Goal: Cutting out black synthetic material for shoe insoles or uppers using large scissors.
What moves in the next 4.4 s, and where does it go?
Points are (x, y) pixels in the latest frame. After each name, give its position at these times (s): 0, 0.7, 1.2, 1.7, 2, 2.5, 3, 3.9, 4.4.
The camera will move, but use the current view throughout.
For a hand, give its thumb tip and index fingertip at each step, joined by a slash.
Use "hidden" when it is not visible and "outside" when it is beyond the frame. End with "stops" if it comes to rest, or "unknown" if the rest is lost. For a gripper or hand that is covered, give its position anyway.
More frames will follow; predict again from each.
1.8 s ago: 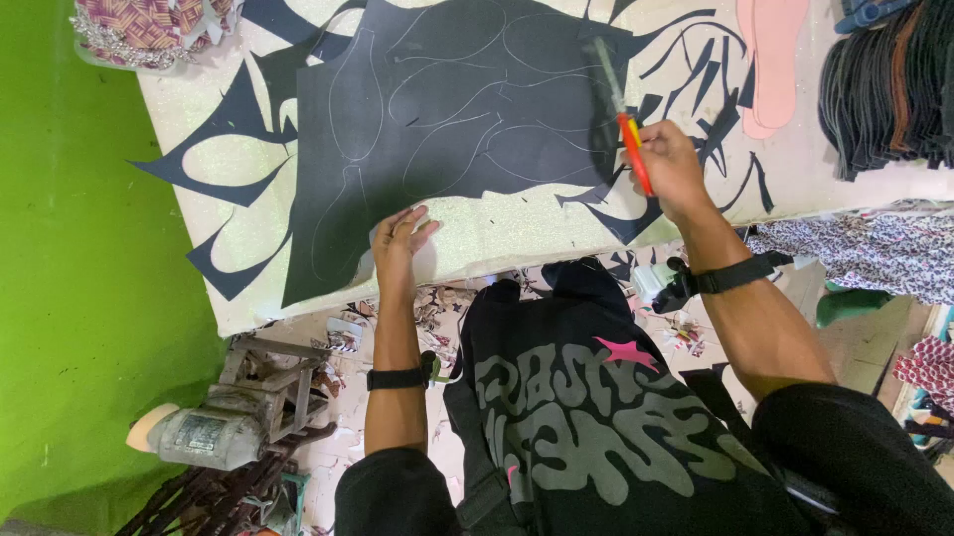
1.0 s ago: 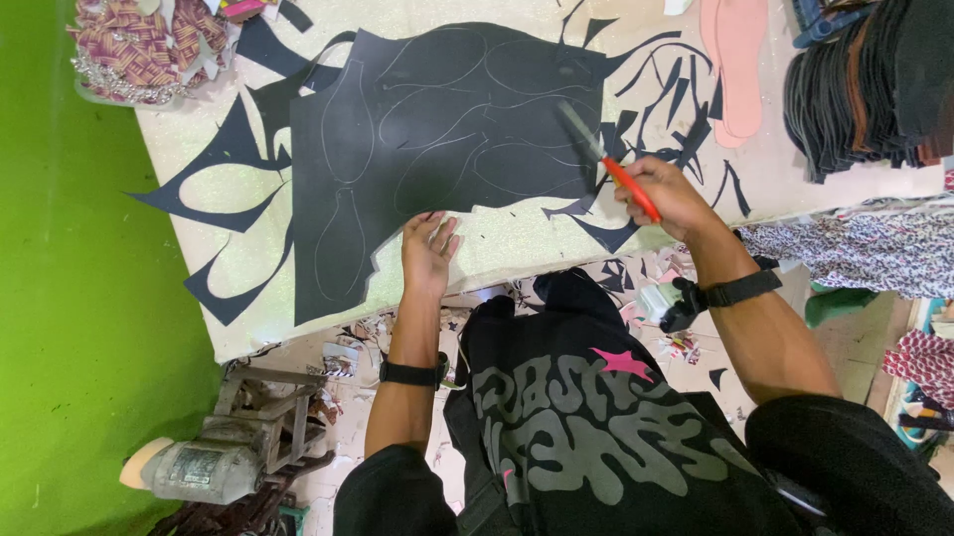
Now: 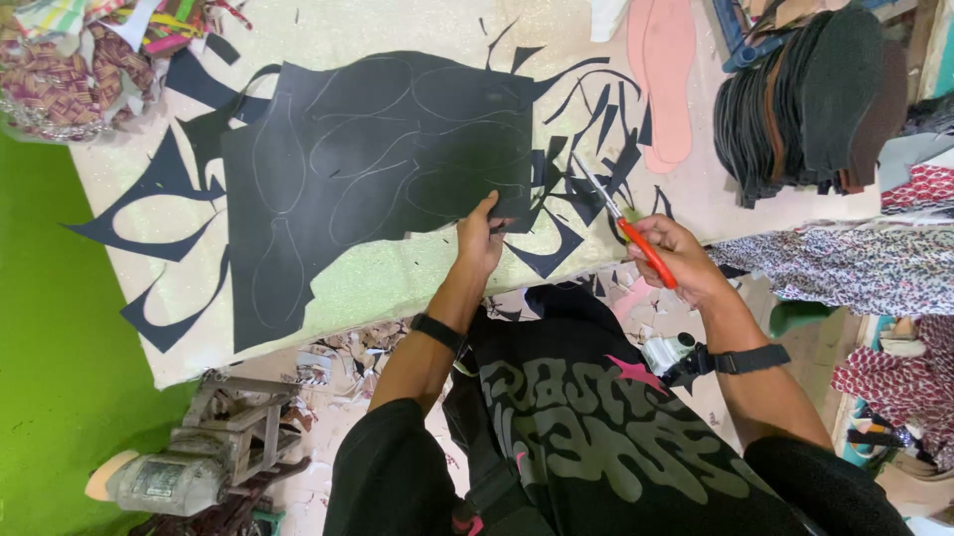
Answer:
large scissors with red and yellow handles: (622, 223) (660, 219) (651, 227) (602, 244) (595, 243) (591, 245) (590, 243) (588, 238) (578, 237)
large black sheet with traced outlines: (373, 161) (402, 157) (414, 161) (398, 186) (404, 190) (406, 199) (405, 195) stops
left hand: (493, 193)/(497, 191) (529, 192)/(529, 193) (537, 218)/(534, 214) (526, 233)/(525, 233) (533, 236)/(530, 233) (534, 236)/(530, 232) (536, 234)/(529, 229) (545, 235)/(539, 232) (547, 235)/(540, 227)
right hand: (631, 248)/(632, 232) (678, 238)/(671, 226) (677, 248)/(653, 244) (631, 249)/(599, 258) (625, 248)/(593, 257) (617, 247)/(589, 259) (592, 242)/(594, 264) (589, 237)/(593, 258) (574, 236)/(588, 260)

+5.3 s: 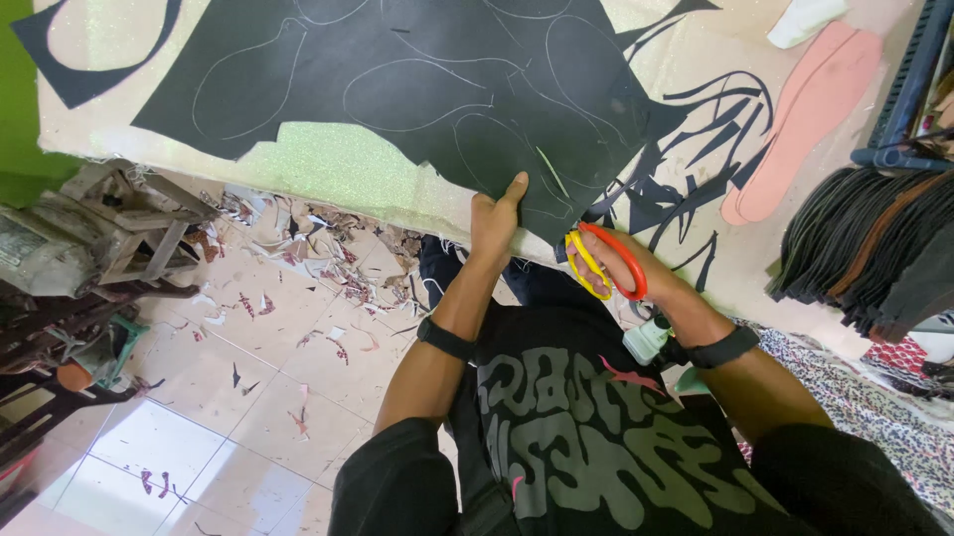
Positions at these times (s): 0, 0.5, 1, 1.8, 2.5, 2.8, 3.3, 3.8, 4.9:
large scissors with red and yellow handles: (587, 238) (584, 234) (581, 232) (582, 230) (583, 231) (581, 231) (584, 229) (588, 217) (580, 155)
large black sheet with traced outlines: (417, 77) (414, 82) (415, 85) (415, 79) (413, 81) (411, 85) (407, 82) (403, 79) (397, 57)
left hand: (522, 176)/(529, 184) (519, 169)/(511, 156) (517, 166)/(515, 156) (521, 170)/(522, 168) (524, 170)/(521, 164) (524, 171)/(525, 172) (526, 169)/(528, 172) (526, 169)/(529, 174) (531, 161)/(532, 162)
right hand: (585, 227)/(572, 255) (578, 227)/(575, 262) (575, 228)/(567, 259) (571, 215)/(558, 244) (566, 212)/(550, 233) (562, 212)/(556, 238) (560, 208)/(563, 238) (570, 207)/(576, 231) (581, 149)/(590, 183)

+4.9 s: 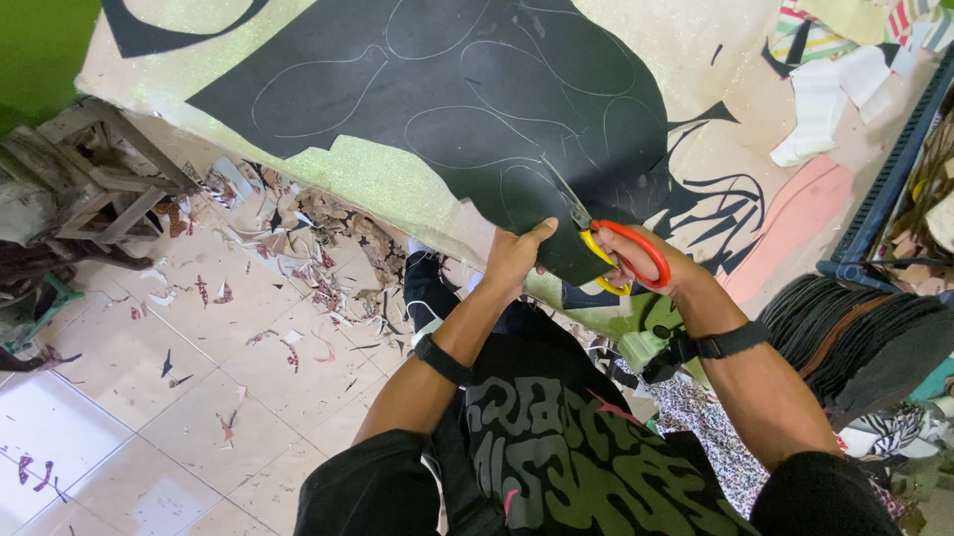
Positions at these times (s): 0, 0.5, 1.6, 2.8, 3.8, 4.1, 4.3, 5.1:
large scissors with red and yellow handles: (596, 229) (592, 216) (592, 200) (577, 180) (570, 148) (570, 144) (565, 147) (556, 155)
large black sheet with traced outlines: (462, 101) (456, 101) (460, 102) (450, 93) stops
left hand: (554, 222)/(552, 223) (552, 221)/(550, 220) (526, 202)/(528, 201) (521, 204)/(519, 198) stops
right hand: (600, 225)/(598, 255) (591, 211)/(591, 243) (595, 191)/(592, 230) (584, 173)/(581, 210) (581, 152)/(584, 171) (590, 152)/(590, 164) (580, 158)/(586, 166) (564, 171)/(580, 170)

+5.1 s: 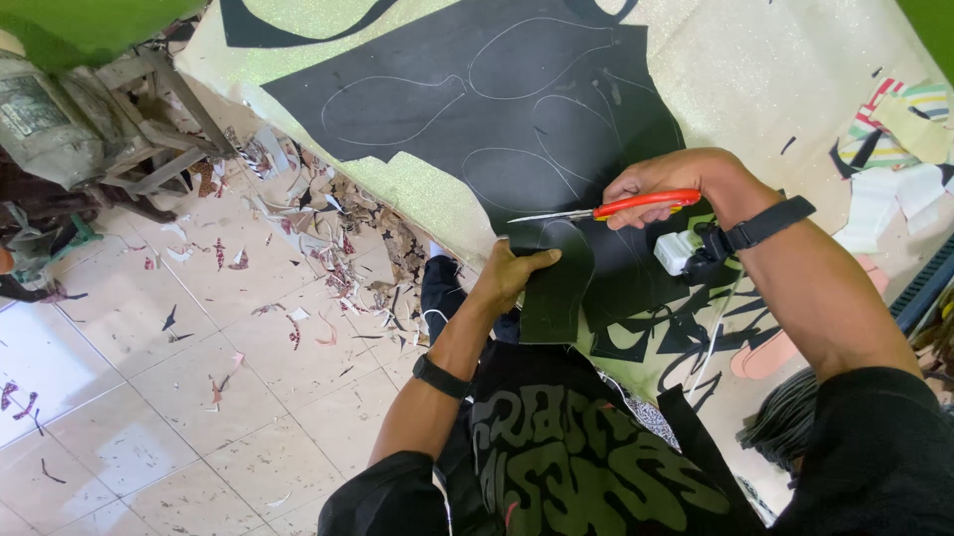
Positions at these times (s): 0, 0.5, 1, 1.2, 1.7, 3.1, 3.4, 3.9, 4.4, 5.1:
large scissors with red and yellow handles: (602, 211) (660, 230) (658, 360) (628, 375) (552, 388) (515, 336) (516, 334) (518, 329) (522, 331) (523, 319)
large black sheet with traced outlines: (507, 134) (524, 133) (565, 162) (565, 168) (562, 177) (533, 164) stops
left hand: (557, 254)/(560, 246) (554, 240)/(551, 247) (550, 259)/(545, 257) (544, 261)/(535, 258) (535, 276)/(522, 262) (511, 272)/(502, 275) (512, 274)/(503, 277) (514, 276)/(503, 278) (519, 278)/(506, 283) (522, 278)/(508, 284)
right hand: (608, 229)/(623, 229) (670, 260)/(673, 250) (659, 396)/(646, 368) (620, 402)/(616, 386) (554, 402)/(535, 393) (522, 346)/(491, 343) (523, 342)/(492, 345) (529, 340)/(492, 336) (527, 347)/(499, 338) (525, 326)/(498, 328)

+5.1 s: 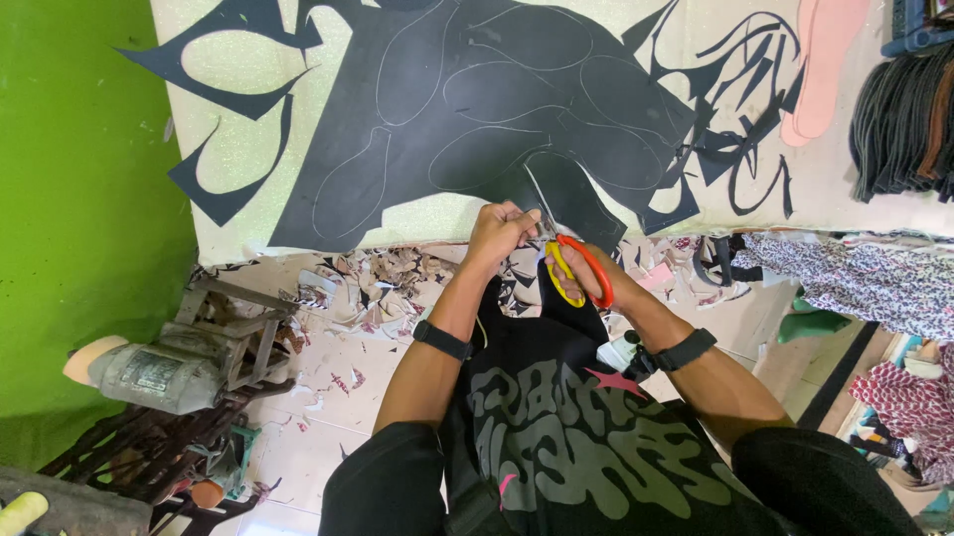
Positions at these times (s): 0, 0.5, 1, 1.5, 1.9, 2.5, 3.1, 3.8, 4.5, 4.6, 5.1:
large scissors with red and yellow handles: (559, 243) (556, 239) (551, 231) (548, 226) (548, 221) (566, 234) (698, 245) (807, 254) (759, 194) (757, 164) (678, 107)
large black sheet with traced outlines: (477, 116) (475, 117) (472, 125) (469, 127) (470, 124) (478, 123) (388, 127) stops
black insole-shaped cut piece: hidden hidden hidden hidden hidden (574, 205) (574, 216) (717, 244) (692, 192) (676, 154) (562, 49)
left hand: (538, 213)/(533, 226) (537, 214)/(530, 227) (538, 219)/(531, 230) (538, 220)/(531, 232) (540, 222)/(533, 233) (535, 222)/(524, 232) (560, 227)/(519, 206) (643, 216)/(628, 194) (660, 149)/(647, 129) (657, 142)/(644, 106) (600, 152)/(587, 88)
right hand: (562, 246)/(548, 265) (560, 247)/(549, 263) (554, 228)/(542, 258) (552, 219)/(538, 252) (551, 216)/(539, 247) (568, 236)/(561, 267) (701, 257)/(678, 265) (796, 283)/(780, 262) (708, 258)/(725, 212) (697, 229)/(711, 182) (608, 173)/(641, 135)

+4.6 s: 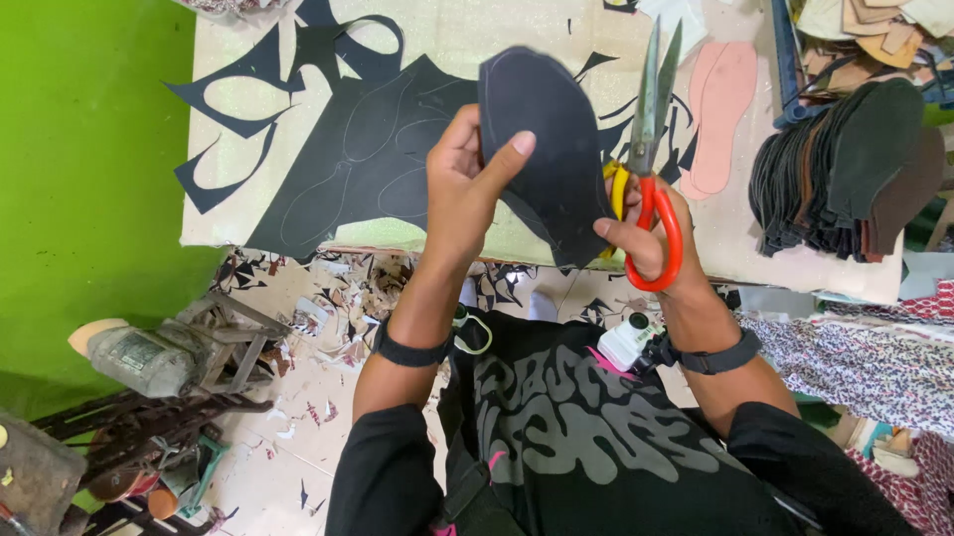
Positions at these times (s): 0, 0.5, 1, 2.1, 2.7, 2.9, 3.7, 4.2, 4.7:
large scissors with red and yellow handles: (644, 173) (560, 122) (527, 206) outside outside outside (420, 135) (406, 137) (394, 138)
black insole-shaped cut piece: (546, 149) (453, 75) (348, 39) (375, 37) outside outside outside outside (203, 4)
left hand: (527, 138)/(520, 115) (497, 153)/(488, 108) (440, 120)/(411, 75) outside outside outside (358, 11)/outside (353, 28)/(343, 29) (357, 40)/(353, 50)
right hand: (603, 227)/(613, 190) (515, 175)/(538, 146) (518, 254)/(507, 199) (561, 51)/(585, 9) outside outside (403, 189)/(400, 111) (389, 187)/(380, 121) (374, 188)/(373, 133)

